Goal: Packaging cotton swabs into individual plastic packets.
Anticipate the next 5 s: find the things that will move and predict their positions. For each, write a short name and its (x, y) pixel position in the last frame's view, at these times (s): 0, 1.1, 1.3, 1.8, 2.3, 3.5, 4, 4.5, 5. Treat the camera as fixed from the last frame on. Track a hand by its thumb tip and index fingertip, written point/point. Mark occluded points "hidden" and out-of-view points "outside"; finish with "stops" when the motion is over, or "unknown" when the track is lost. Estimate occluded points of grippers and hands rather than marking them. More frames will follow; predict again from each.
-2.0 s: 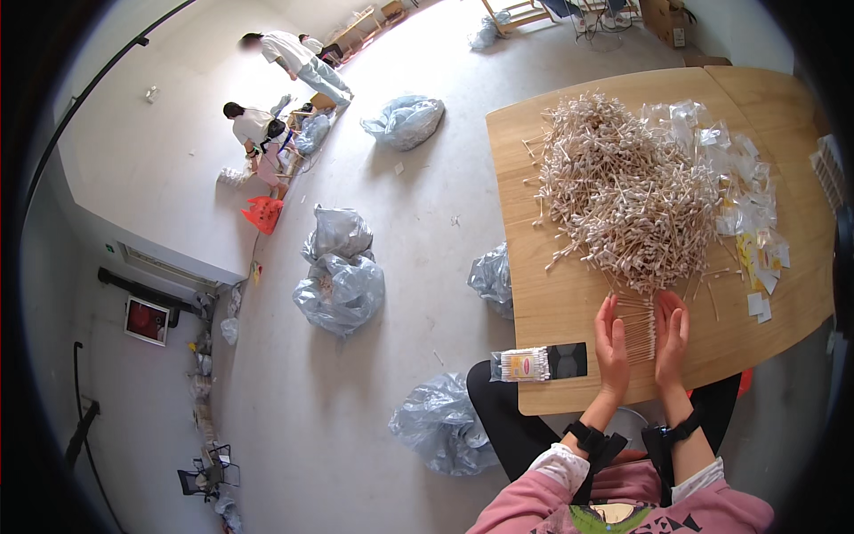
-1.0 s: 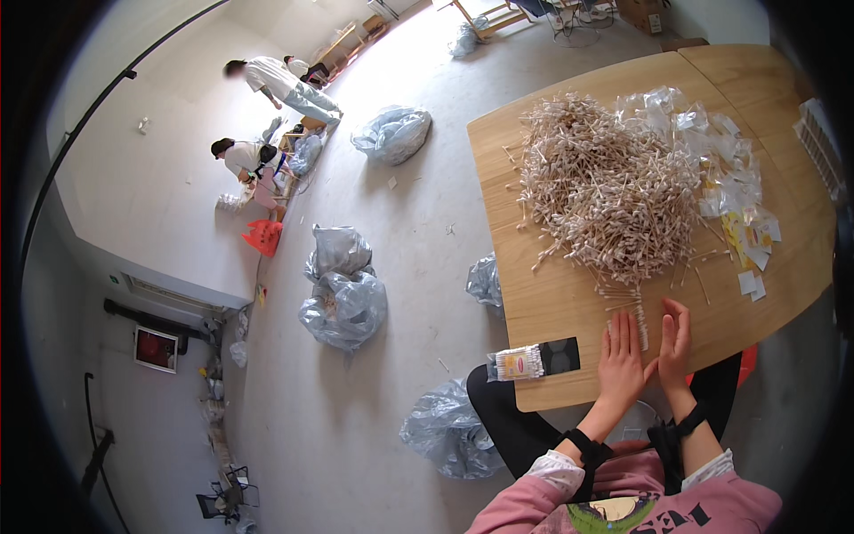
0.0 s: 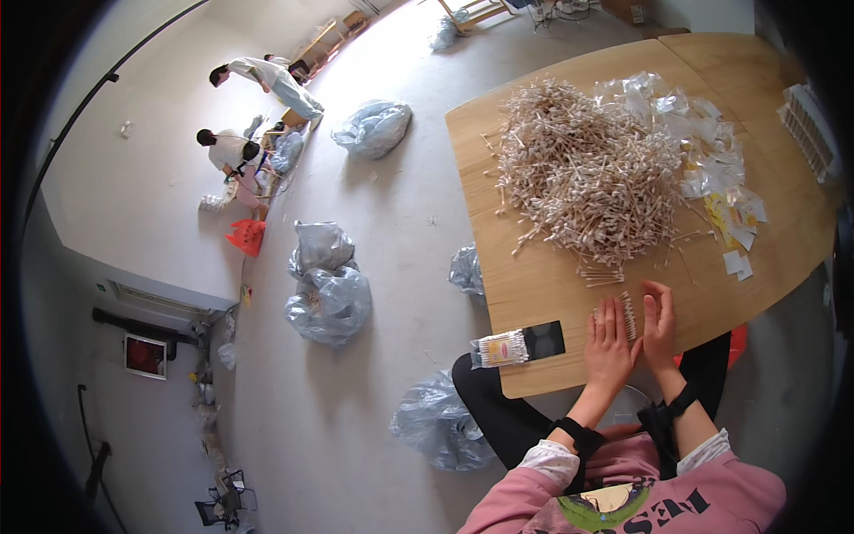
row of wooden cotton swabs: (621, 318) (615, 323) (616, 322) (610, 321) (618, 318) (619, 317) (622, 319) (608, 318) (600, 321)
left hand: (642, 337)/(615, 299) (640, 337)/(608, 299) (641, 337)/(609, 300) (578, 317)/(557, 289) (602, 302)/(580, 277) (607, 302)/(583, 280) (646, 340)/(615, 298) (624, 336)/(597, 294) (611, 343)/(588, 292)
right hand: (649, 297)/(648, 285) (623, 297)/(622, 285) (627, 292)/(624, 284) (647, 286)/(636, 271) (640, 291)/(629, 272) (639, 294)/(631, 273) (655, 300)/(661, 277) (629, 296)/(641, 279) (628, 297)/(641, 278)

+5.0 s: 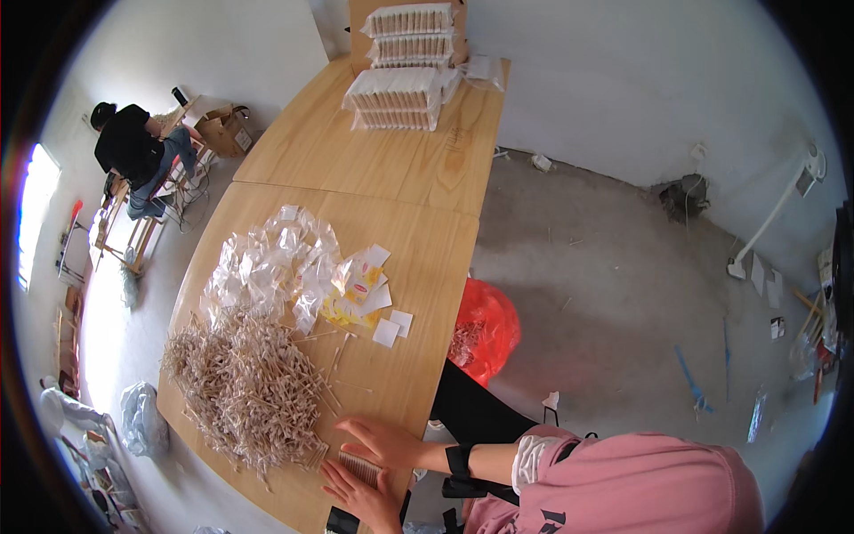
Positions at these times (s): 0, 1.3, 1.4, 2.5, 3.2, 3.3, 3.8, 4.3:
left hand: (386, 469)/(330, 464) (397, 453)/(338, 461) stops
right hand: (345, 450)/(339, 426) (357, 431)/(347, 419) (363, 430)/(354, 427) (382, 442)/(380, 451) (378, 443)/(375, 449) (378, 442)/(374, 449) (374, 440)/(370, 446) (370, 441)/(363, 444)

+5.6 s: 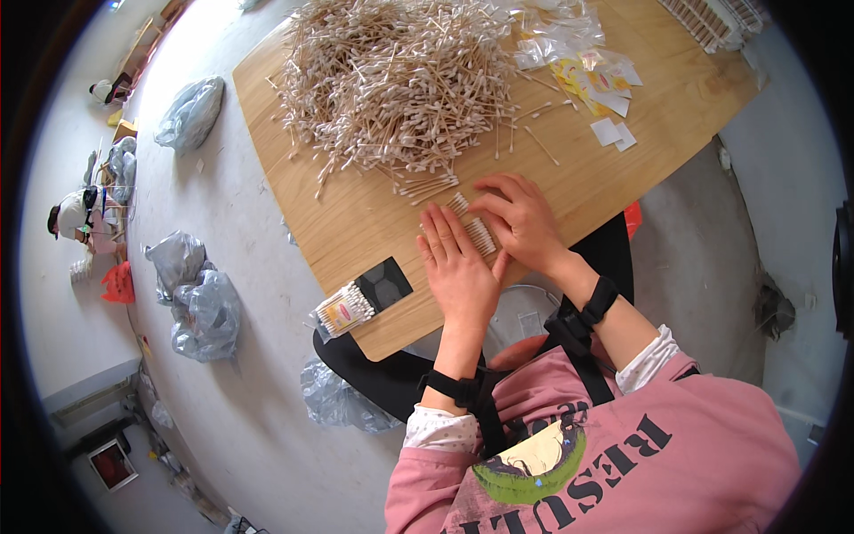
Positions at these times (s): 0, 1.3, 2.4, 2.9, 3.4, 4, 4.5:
row of wooden cotton swabs: (472, 238) (457, 256) (403, 279) (390, 282) stops
left hand: (506, 246)/(442, 209) (403, 281)/(395, 245) (344, 308)/(350, 268) (347, 300)/(358, 262) (346, 292)/(356, 248) (358, 292)/(367, 249) (355, 297)/(359, 257)
right hand: (487, 216)/(479, 209) (453, 218)/(445, 182) (391, 246)/(375, 214) (386, 255)/(368, 224) stops

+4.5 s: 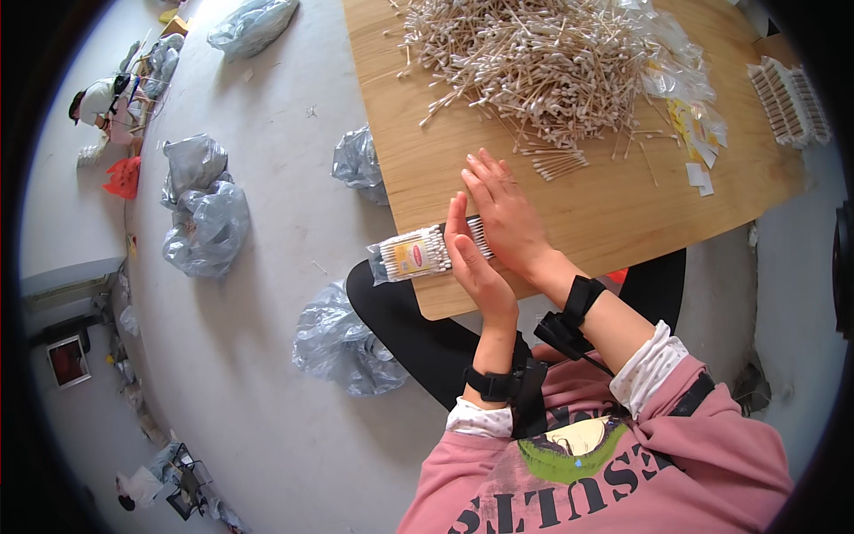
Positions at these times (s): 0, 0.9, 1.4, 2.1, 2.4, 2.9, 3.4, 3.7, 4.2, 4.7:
clear plastic swab packet with yellow label: (410, 254) (425, 252) (427, 251) (424, 251) (425, 258) (365, 286) (545, 269) (570, 249) (570, 249) (562, 247)
row of wooden cotton swabs: (480, 236) (458, 242) hidden hidden hidden hidden hidden hidden hidden hidden
left hand: (449, 240)/(452, 200) (389, 214)/(409, 231) (385, 213)/(406, 232) (421, 275)/(418, 229) (426, 265)/(423, 229) (371, 276)/(352, 272) (551, 278)/(543, 258) (570, 244)/(570, 234) (574, 240)/(572, 231) (559, 238)/(566, 230)
right hand: (479, 204)/(465, 171) (462, 204)/(451, 170) (441, 209)/(419, 180) (453, 213)/(439, 193) (426, 227)/(416, 201) (493, 265)/(484, 243) (592, 258)/(546, 236) (595, 236)/(566, 216) (589, 237)/(565, 222) (587, 243)/(563, 224)

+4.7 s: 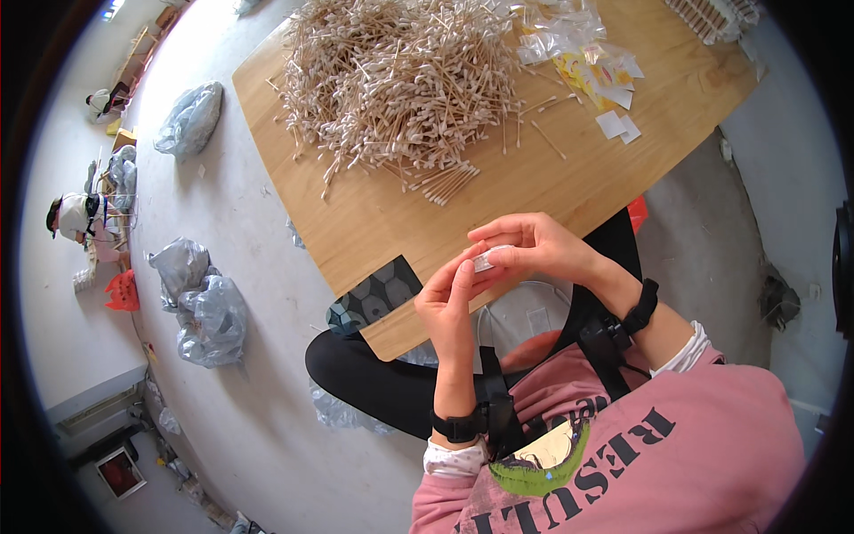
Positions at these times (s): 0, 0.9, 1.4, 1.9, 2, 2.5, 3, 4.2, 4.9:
left hand: (465, 259)/(475, 247) (484, 256)/(480, 242) (487, 259)/(482, 245) (469, 255)/(476, 241) (468, 255)/(476, 239) (460, 273)/(457, 269) (464, 277)/(462, 276) (497, 261)/(494, 250) (493, 259)/(490, 252)
right hand: (491, 255)/(471, 242) (499, 246)/(473, 237) (493, 254)/(473, 238) (487, 246)/(471, 236) (486, 245)/(470, 235) (484, 236)/(470, 240) (490, 223)/(474, 247) (491, 220)/(470, 265) (484, 217)/(459, 260)

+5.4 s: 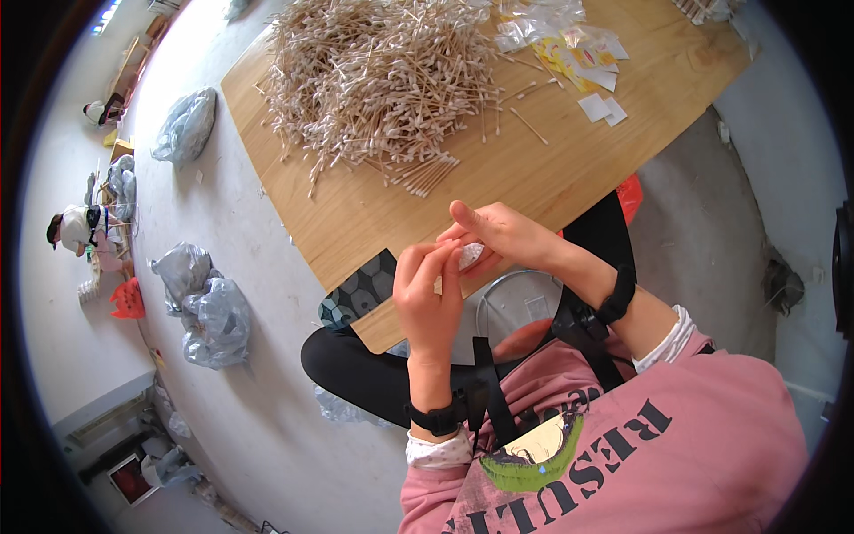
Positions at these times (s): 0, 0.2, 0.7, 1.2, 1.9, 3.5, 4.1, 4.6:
left hand: (455, 250)/(454, 242) (452, 255)/(450, 248) (471, 257)/(462, 247) (477, 253)/(468, 245) (457, 257)/(454, 245) (469, 275)/(459, 252) (465, 261)/(459, 244) (463, 265)/(459, 254)
right hand: (458, 203)/(437, 249) (459, 200)/(444, 246) (461, 214)/(445, 251) (464, 211)/(447, 250) (457, 201)/(443, 248) (478, 258)/(473, 252) (473, 252)/(471, 248) (478, 253)/(479, 252)

